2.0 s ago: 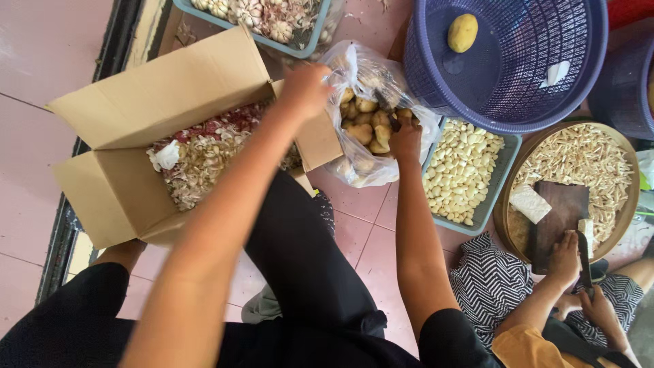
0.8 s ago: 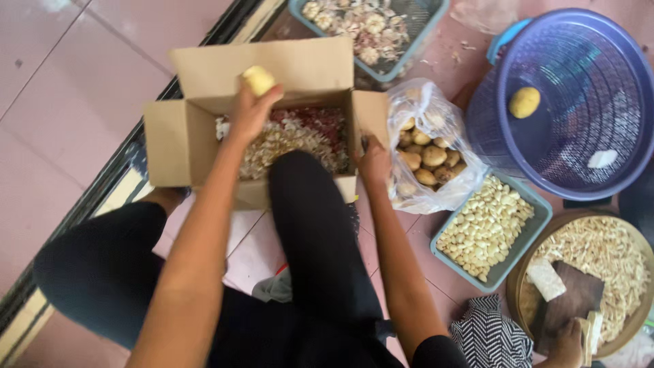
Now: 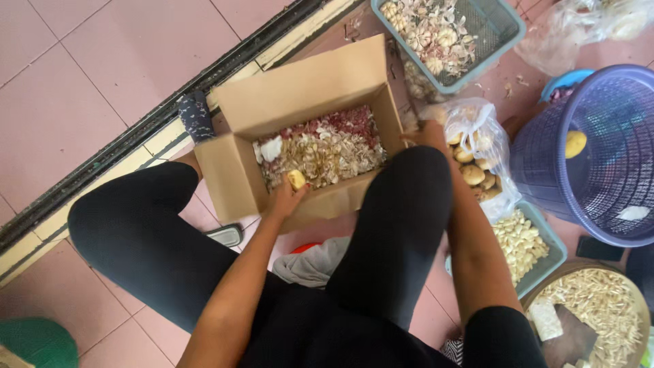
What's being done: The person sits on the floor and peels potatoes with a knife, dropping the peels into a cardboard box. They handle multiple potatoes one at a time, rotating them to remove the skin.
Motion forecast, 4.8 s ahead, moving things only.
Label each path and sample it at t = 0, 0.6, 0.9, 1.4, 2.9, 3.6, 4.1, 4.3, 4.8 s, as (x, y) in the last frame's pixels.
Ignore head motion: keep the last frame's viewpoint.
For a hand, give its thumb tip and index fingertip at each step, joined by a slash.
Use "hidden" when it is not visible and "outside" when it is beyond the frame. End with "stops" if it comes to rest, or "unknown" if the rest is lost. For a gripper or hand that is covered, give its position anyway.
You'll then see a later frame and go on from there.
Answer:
partly peeled potato: (296, 180) (299, 139) (229, 169) (248, 191) (322, 88) (319, 93) (321, 87) (319, 83) (305, 59)
small knife: (413, 108) (406, 70) (393, 134) (384, 107) (320, 107) (318, 113) (323, 109) (320, 107) (310, 82)
open cardboard box: (310, 138) (300, 154) (307, 149) (311, 142) (305, 146) stops
left hand: (309, 180)/(291, 170) (307, 149)/(302, 133) (242, 154)/(227, 160) (258, 182)/(248, 196) (298, 84)/(330, 79) (300, 87)/(325, 85) (299, 79)/(320, 75) (298, 78)/(313, 68) (284, 61)/(297, 43)
right hand: (391, 129)/(408, 121) (403, 99)/(429, 94) (384, 150)/(399, 147) (390, 107)/(389, 103) (329, 127)/(339, 87) (332, 129)/(333, 97) (335, 129)/(341, 90) (336, 130)/(334, 93) (330, 101)/(325, 62)

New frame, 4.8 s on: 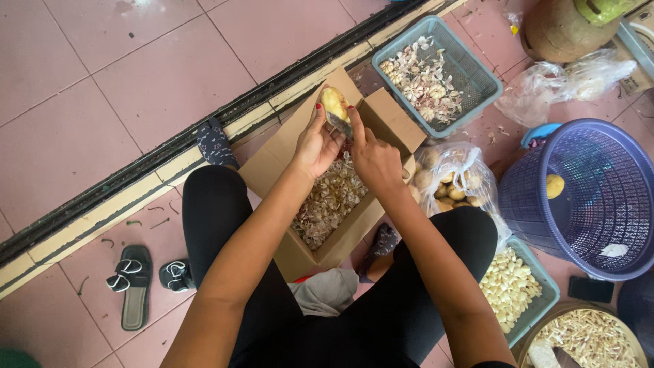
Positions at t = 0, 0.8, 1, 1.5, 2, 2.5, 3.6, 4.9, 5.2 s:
partly peeled potato: (334, 105) (339, 114) (340, 113) (342, 116) (343, 122) (340, 128) (344, 133) (339, 128) (342, 136)
small knife: (340, 125) (341, 124) (341, 122) (341, 123) (343, 124) (342, 123) (352, 119) (339, 128) (351, 119)
left hand: (317, 106)/(327, 92) (325, 119)/(331, 108) (329, 121)/(332, 108) (329, 122)/(335, 111) (328, 123)/(338, 115) (328, 127)/(337, 118) (334, 130)/(341, 119) (329, 129)/(336, 119) (336, 133)/(342, 120)
right hand: (356, 142)/(356, 109) (350, 143)/(355, 115) (350, 141)/(356, 116) (351, 144)/(356, 124) (356, 151)/(364, 109) (351, 147)/(358, 114) (354, 140)/(364, 113) (351, 147)/(356, 115) (355, 140)/(365, 113)

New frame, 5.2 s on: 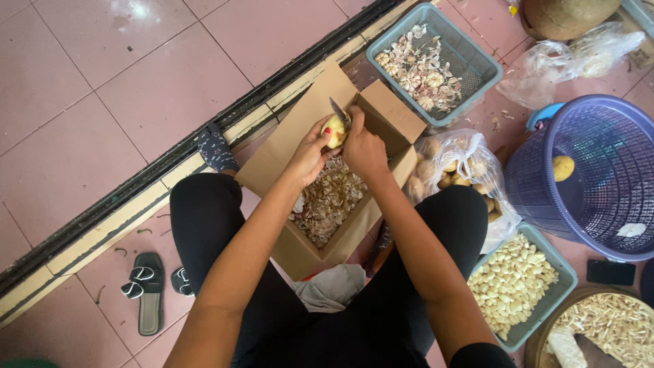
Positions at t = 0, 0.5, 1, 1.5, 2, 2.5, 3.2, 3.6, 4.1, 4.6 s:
partly peeled potato: (334, 131) (329, 118) (334, 126) (334, 130) (337, 130) (336, 130) (338, 127) (336, 134) (334, 123) (337, 124)
left hand: (327, 129)/(333, 115) (319, 119)/(322, 107) (325, 127)/(329, 114) (331, 129)/(336, 114) (330, 131)/(336, 114) (333, 132)/(339, 113) (331, 129)/(334, 114) (332, 134)/(337, 120) (325, 128)/(329, 111) (324, 125)/(331, 113)
right hand: (346, 134)/(354, 106) (339, 140)/(347, 104) (344, 141)/(354, 110) (345, 141)/(355, 111) (353, 141)/(357, 111) (352, 139)/(356, 115) (351, 146)/(358, 109) (348, 143)/(357, 118) (356, 148)/(360, 110) (349, 144)/(353, 108)

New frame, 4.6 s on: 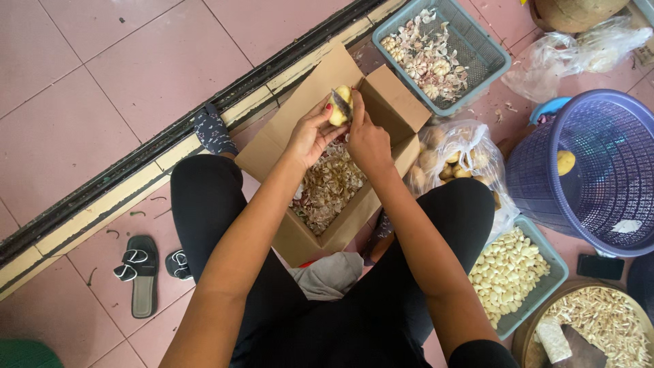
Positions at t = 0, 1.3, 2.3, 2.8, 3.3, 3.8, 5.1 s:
partly peeled potato: (340, 105) (345, 122) (337, 109) (337, 109) (343, 117) (340, 110) (343, 110)
small knife: (343, 106) (350, 103) (348, 116) (348, 111) (358, 112) (361, 118) (351, 121)
left hand: (327, 105)/(334, 94) (337, 121)/(343, 107) (336, 120)/(328, 91) (343, 126)/(321, 96) (348, 133)/(342, 99) (336, 112)/(329, 92) (336, 113)/(342, 102)
right hand: (352, 127)/(358, 89) (359, 129)/(362, 107) (352, 144)/(364, 109) (347, 146)/(369, 104) (355, 136)/(369, 110) (364, 149)/(374, 114) (367, 144)/(369, 110)

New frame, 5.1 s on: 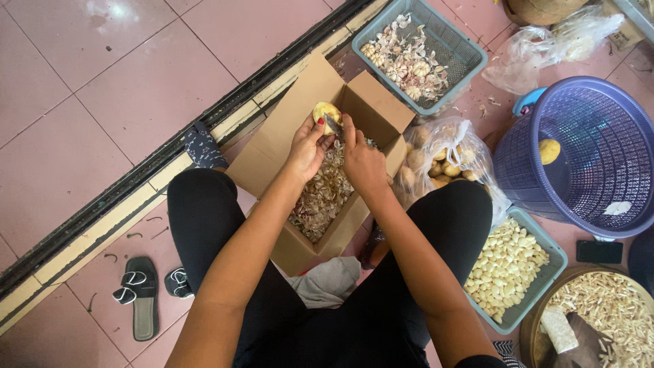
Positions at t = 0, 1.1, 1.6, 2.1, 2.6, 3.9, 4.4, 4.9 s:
partly peeled potato: (326, 116) (330, 117) (324, 118) (334, 131) (323, 120) (327, 125) (325, 126) (322, 119)
small knife: (334, 126) (333, 124) (327, 129) (340, 119) (326, 125) (329, 123) (351, 112) (323, 129)
left hand: (320, 119)/(325, 108) (323, 122)/(321, 100) (314, 119)/(315, 99) (322, 128)/(328, 112) (311, 121)/(318, 106) (317, 123)/(320, 107) (315, 121)/(323, 114) (309, 120)/(309, 108)
right hand: (352, 146)/(350, 113) (348, 145)/(352, 120) (344, 146)/(345, 115) (349, 141)/(355, 114) (342, 147)/(341, 113) (341, 143)/(343, 115) (352, 139)/(364, 114) (336, 154)/(338, 115)

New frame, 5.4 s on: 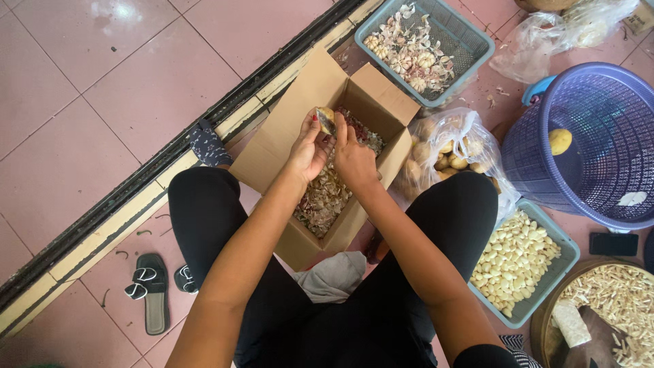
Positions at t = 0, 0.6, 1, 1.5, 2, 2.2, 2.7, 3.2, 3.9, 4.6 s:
right hand: (339, 143)/(342, 112) (341, 141)/(346, 117) (344, 142)/(348, 133) (344, 146)/(347, 135) (347, 144)/(350, 126) (339, 151)/(341, 114) (338, 146)/(341, 117) (336, 142)/(345, 113) stops

